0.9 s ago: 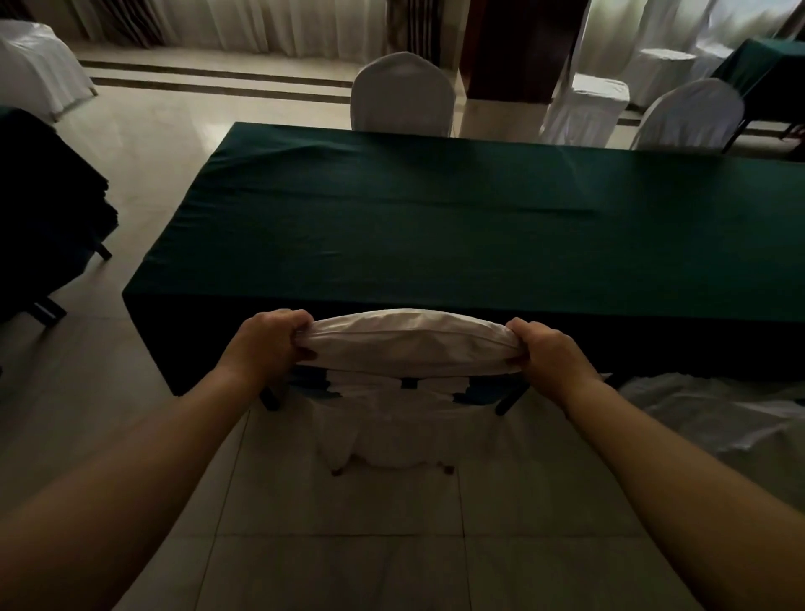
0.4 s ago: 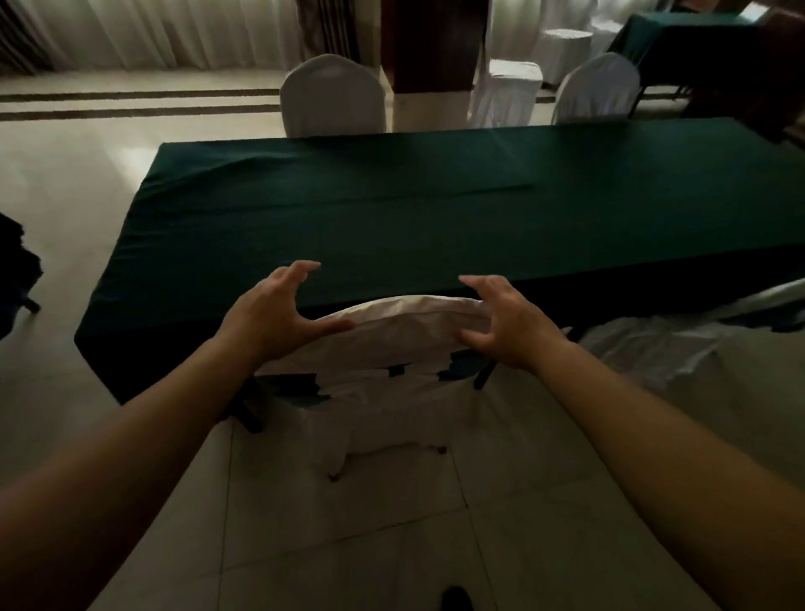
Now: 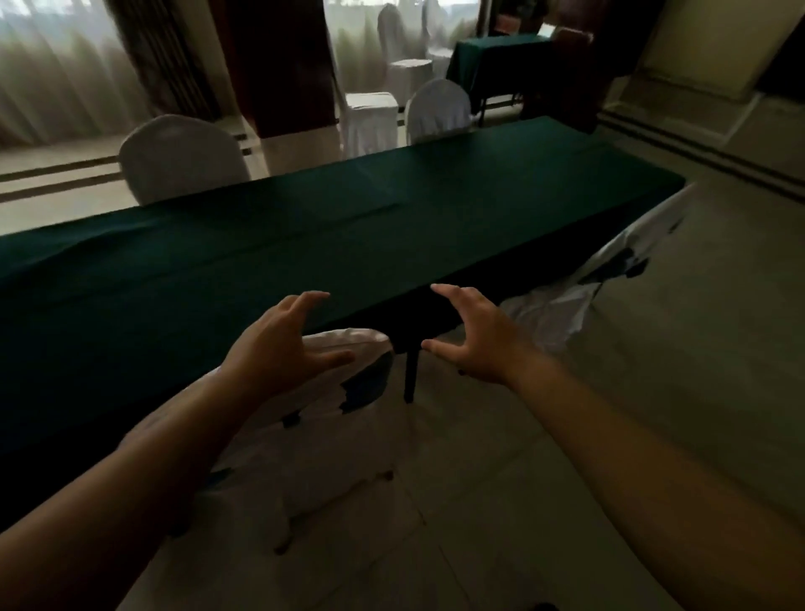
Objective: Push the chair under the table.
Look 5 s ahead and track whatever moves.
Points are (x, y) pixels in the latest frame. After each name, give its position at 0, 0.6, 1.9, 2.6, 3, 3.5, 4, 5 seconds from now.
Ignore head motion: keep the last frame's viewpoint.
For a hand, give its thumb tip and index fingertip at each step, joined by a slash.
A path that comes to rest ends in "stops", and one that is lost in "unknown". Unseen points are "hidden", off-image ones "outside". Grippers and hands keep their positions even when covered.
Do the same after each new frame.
left hand: (355, 357)/(330, 293) (703, 237)/(663, 191) (679, 211)/(659, 190) (664, 214)/(657, 210) (659, 221)/(652, 215) (650, 226)/(642, 220) (648, 225)/(640, 218) (649, 218)/(640, 213)
right hand: (425, 343)/(435, 284) (721, 253)/(728, 207) (709, 196)/(686, 173) (705, 201)/(704, 192) (699, 201)/(702, 196) (690, 206)/(690, 202) (696, 201)/(694, 199) (692, 196)/(689, 196)

